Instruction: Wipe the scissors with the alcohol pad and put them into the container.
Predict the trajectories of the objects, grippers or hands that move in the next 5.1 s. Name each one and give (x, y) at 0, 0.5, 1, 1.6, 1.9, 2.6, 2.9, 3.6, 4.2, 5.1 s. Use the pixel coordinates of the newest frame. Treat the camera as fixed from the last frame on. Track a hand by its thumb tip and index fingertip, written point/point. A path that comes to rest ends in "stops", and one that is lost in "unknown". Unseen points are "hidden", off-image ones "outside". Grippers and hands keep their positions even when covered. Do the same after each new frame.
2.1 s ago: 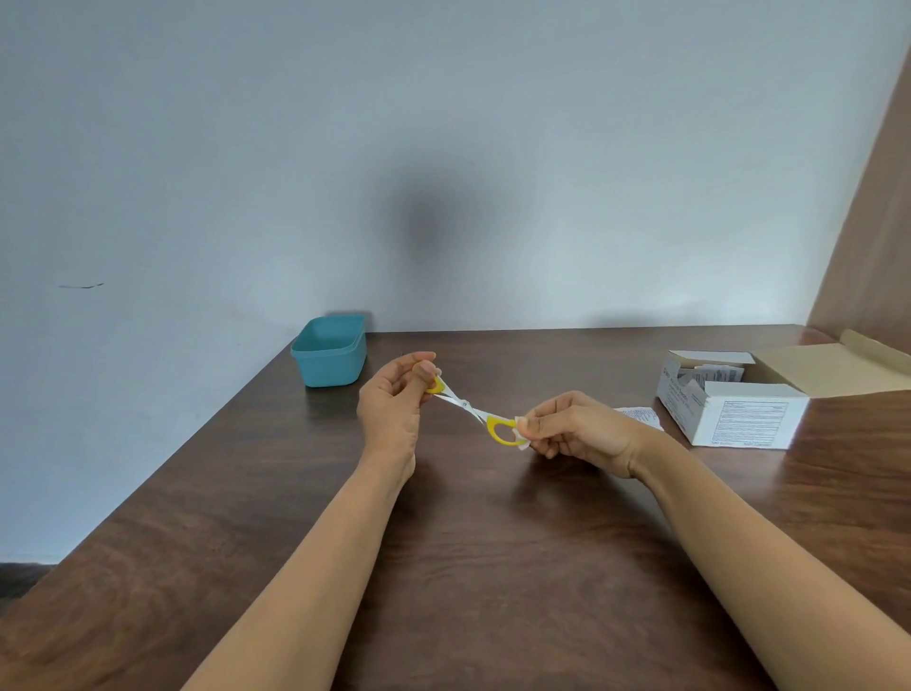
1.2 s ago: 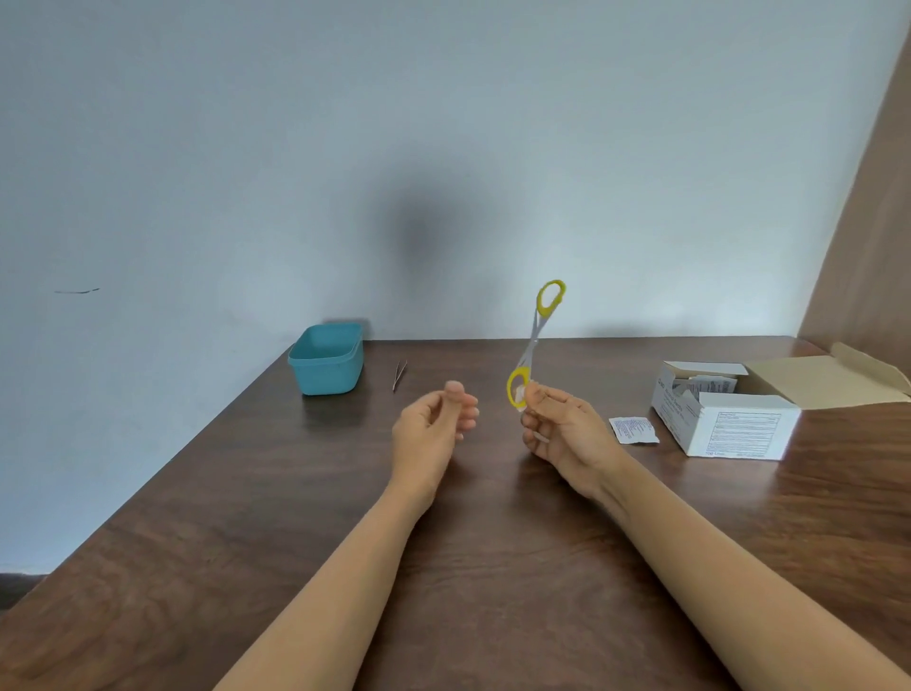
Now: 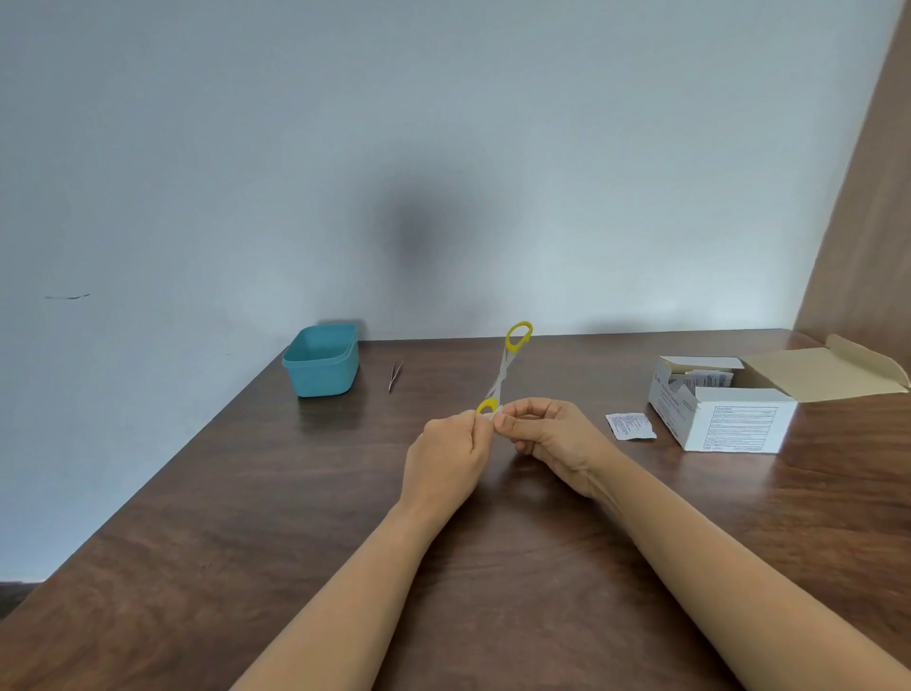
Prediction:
yellow-handled scissors: (504, 373) (519, 386) (523, 388) (521, 385) (504, 375) (501, 376) (519, 383) stops
white alcohol pad: (492, 417) (506, 401) (510, 402) (508, 401) (495, 418) (491, 417) (505, 399) (496, 411) (496, 410) (499, 399)
left hand: (483, 410)/(474, 448) (504, 414)/(477, 456) (506, 423)/(483, 459) (504, 422)/(480, 457) (491, 412)/(471, 452) (488, 410)/(466, 451) (501, 418)/(472, 456) stops
right hand: (491, 422)/(496, 420) (508, 403)/(513, 400) (511, 403)/(516, 400) (510, 402)/(511, 399) (494, 422)/(494, 420) (490, 422)/(491, 423) (510, 399)/(508, 401) (501, 409)/(498, 410) (500, 408)/(497, 410) (506, 401)/(504, 401)

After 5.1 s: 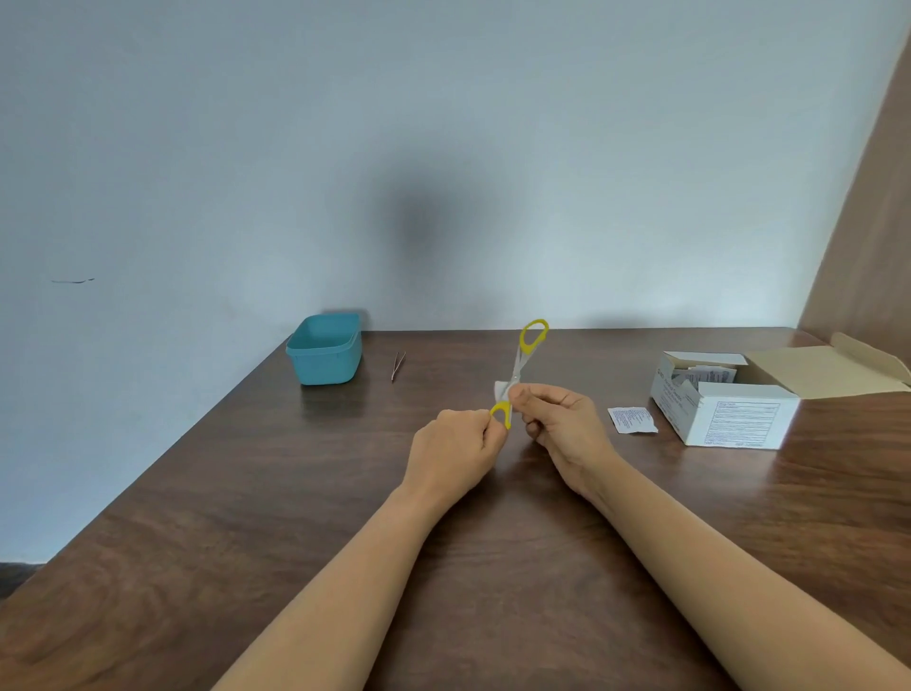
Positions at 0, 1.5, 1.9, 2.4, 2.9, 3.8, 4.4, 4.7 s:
yellow-handled scissors: (517, 373) (536, 396) (539, 397) (537, 398) (538, 396) (533, 386) (484, 379) (484, 380)
white alcohol pad: (503, 390) (549, 368) (564, 364) (565, 357) (564, 354) (574, 349) (508, 398) (507, 402)
left hand: (501, 408)/(472, 446) (519, 425)/(484, 456) (519, 428)/(482, 458) (519, 429)/(485, 459) (521, 431)/(488, 461) (515, 417)/(477, 453) (474, 402)/(465, 436) (475, 403)/(465, 436)
right hand: (509, 392)/(507, 392) (551, 372)/(550, 374) (560, 370)/(560, 371) (563, 357)/(558, 357) (561, 359)/(558, 358) (579, 342)/(575, 355) (506, 391)/(500, 406) (507, 394)/(503, 408)

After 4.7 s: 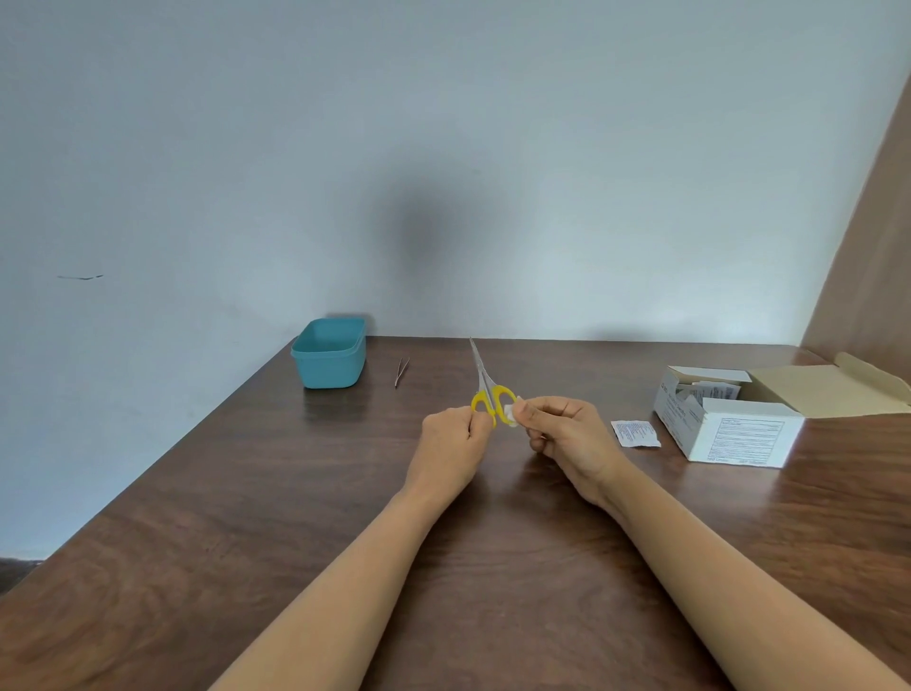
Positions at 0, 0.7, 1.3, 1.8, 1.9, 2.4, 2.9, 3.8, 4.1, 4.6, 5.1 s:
yellow-handled scissors: (488, 389) (522, 410) (524, 423) (526, 426) (526, 426) (527, 423) (525, 419) (525, 417) (519, 414) (508, 399) (491, 390)
left hand: (479, 411)/(468, 444) (505, 424)/(479, 454) (509, 432)/(483, 461) (509, 433)/(483, 462) (508, 431)/(482, 461) (509, 430)/(482, 461) (509, 425)/(479, 459) (504, 427)/(477, 457) (500, 418)/(476, 452) (497, 414)/(471, 447) (481, 410)/(483, 447)
right hand: (511, 403)/(507, 418) (518, 392)/(514, 405) (522, 402)/(523, 399) (518, 402)/(534, 397) (518, 401)/(533, 400) (517, 409)/(537, 401) (519, 407)/(541, 397) (530, 418)/(529, 405) (519, 404)/(529, 403) (520, 409)/(535, 406) (512, 403)/(531, 403)

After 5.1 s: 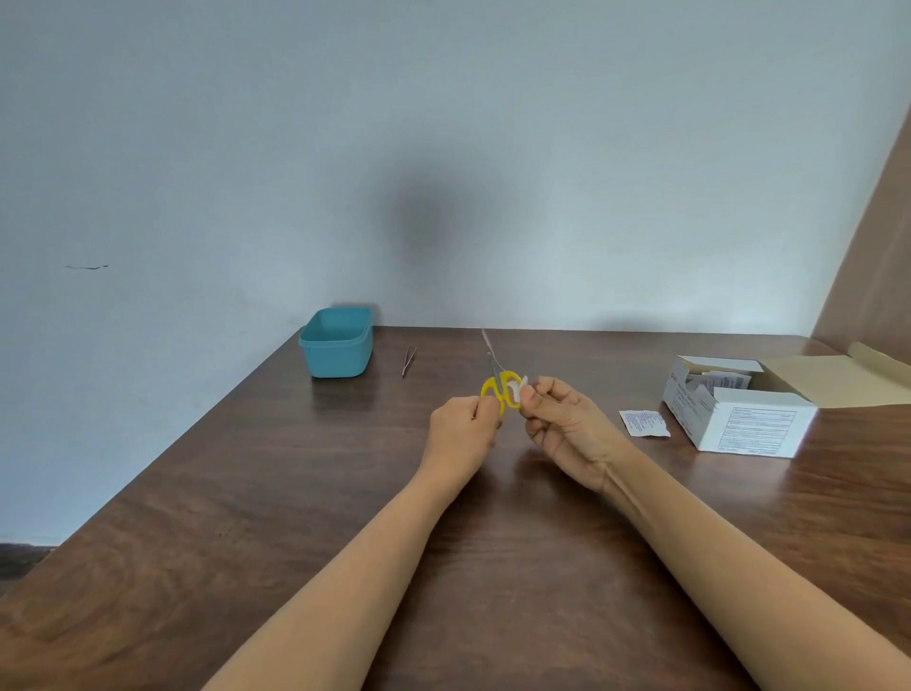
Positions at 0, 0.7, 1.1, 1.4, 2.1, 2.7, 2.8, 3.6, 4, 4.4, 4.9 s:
yellow-handled scissors: (500, 379) (501, 383) (503, 398) (502, 404) (506, 383) (529, 390) (531, 393) (539, 401) (542, 405) (551, 410) (554, 411)
white alcohol pad: (520, 389) (513, 379) (508, 393) (507, 394) (547, 362) (536, 375) (540, 371) (548, 370) (547, 371) (562, 369) (571, 366)
left hand: (490, 399)/(492, 436) (509, 398)/(503, 428) (498, 401)/(505, 423) (496, 402)/(512, 426) (492, 392)/(520, 413) (515, 403)/(536, 423) (517, 404)/(536, 423) (525, 415)/(540, 433) (533, 418)/(546, 435) (540, 423)/(553, 446) (540, 423)/(551, 450)
right hand: (521, 392)/(540, 392) (517, 386)/(535, 391) (512, 392)/(531, 400) (516, 400)/(527, 401) (548, 368)/(557, 358) (537, 379)/(535, 376) (541, 377)/(539, 372) (549, 371)/(547, 371) (548, 369)/(543, 373) (560, 359)/(561, 377) (568, 357)/(568, 365)

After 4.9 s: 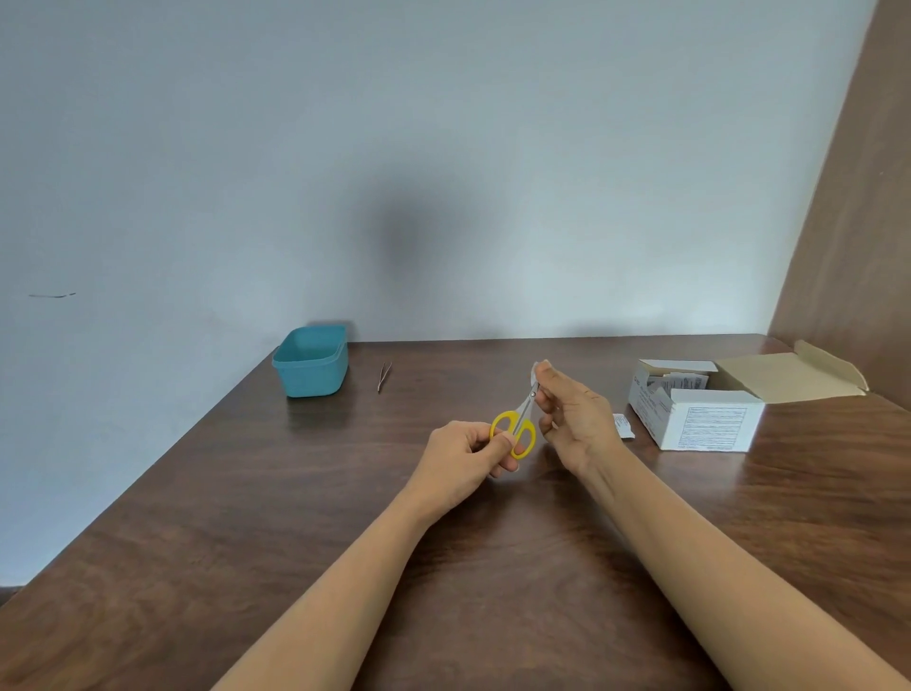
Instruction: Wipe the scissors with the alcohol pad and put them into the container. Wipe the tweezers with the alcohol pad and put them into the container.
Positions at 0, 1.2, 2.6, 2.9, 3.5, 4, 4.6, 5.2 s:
yellow-handled scissors: (521, 419) (355, 359) hidden hidden hidden hidden hidden hidden
white alcohol pad: (537, 375) (466, 388) (428, 384) (429, 383) (434, 378) (473, 362) (524, 385) (517, 386)
metal tweezers: (384, 379) (384, 379) (384, 379) (384, 379) (413, 377) (442, 374) (473, 389) (491, 403)
left hand: (508, 431)/(520, 458) (353, 352)/(363, 379) (292, 351)/(278, 337) (299, 317)/(294, 313) (367, 374)/(377, 375) (424, 391)/(433, 407) (449, 410)/(459, 421) (466, 417)/(472, 426)
right hand: (533, 366)/(534, 374) (470, 375)/(470, 387) (428, 368)/(427, 379) (430, 366)/(429, 376) (439, 363)/(436, 373) (478, 358)/(477, 357) (524, 394)/(527, 390) (519, 392)/(519, 387)

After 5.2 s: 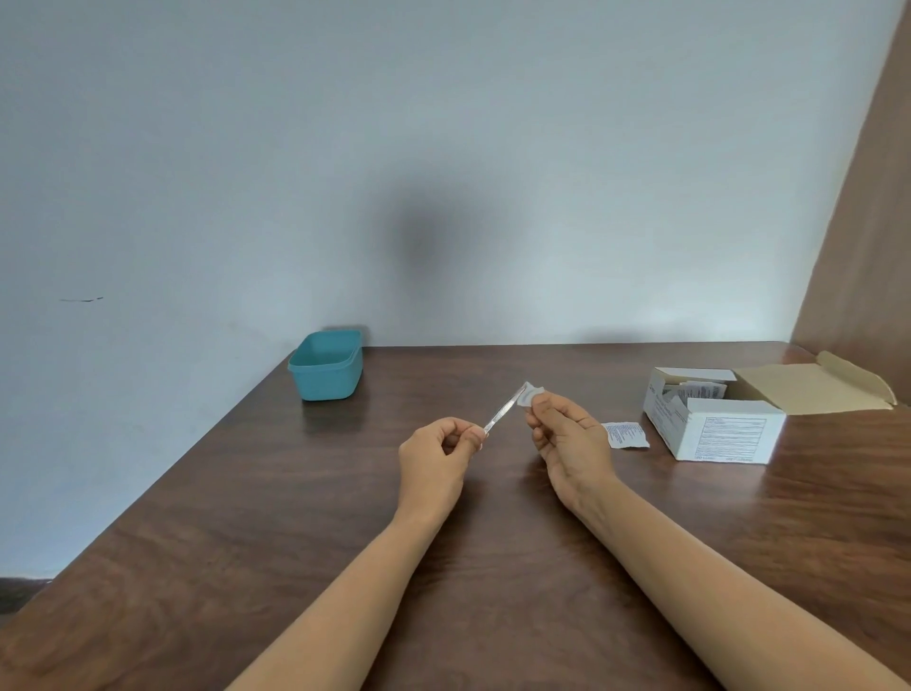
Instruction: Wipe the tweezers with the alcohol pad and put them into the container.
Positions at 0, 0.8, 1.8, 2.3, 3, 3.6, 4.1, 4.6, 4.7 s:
white alcohol pad: (530, 395) (531, 392) (532, 398) (502, 419) (516, 400) (501, 421) (512, 416) (548, 401) (545, 401)
metal tweezers: (503, 412) (515, 418) (517, 420) (505, 410) (515, 405) (507, 403) (520, 409) (533, 427) (530, 426)
left hand: (478, 426)/(484, 435) (497, 432)/(495, 445) (503, 436)/(502, 447) (498, 435)/(498, 448) (500, 438)/(504, 444) (496, 439)/(500, 443) (506, 442)/(505, 448) (516, 447)/(519, 454) (511, 443)/(511, 451)
right hand: (531, 401)/(531, 396) (528, 396)/(528, 396) (531, 393)/(525, 401) (500, 415)/(501, 420) (513, 404)/(526, 401) (493, 420)/(498, 433) (509, 412)/(512, 431) (548, 394)/(547, 405) (547, 395)/(544, 397)

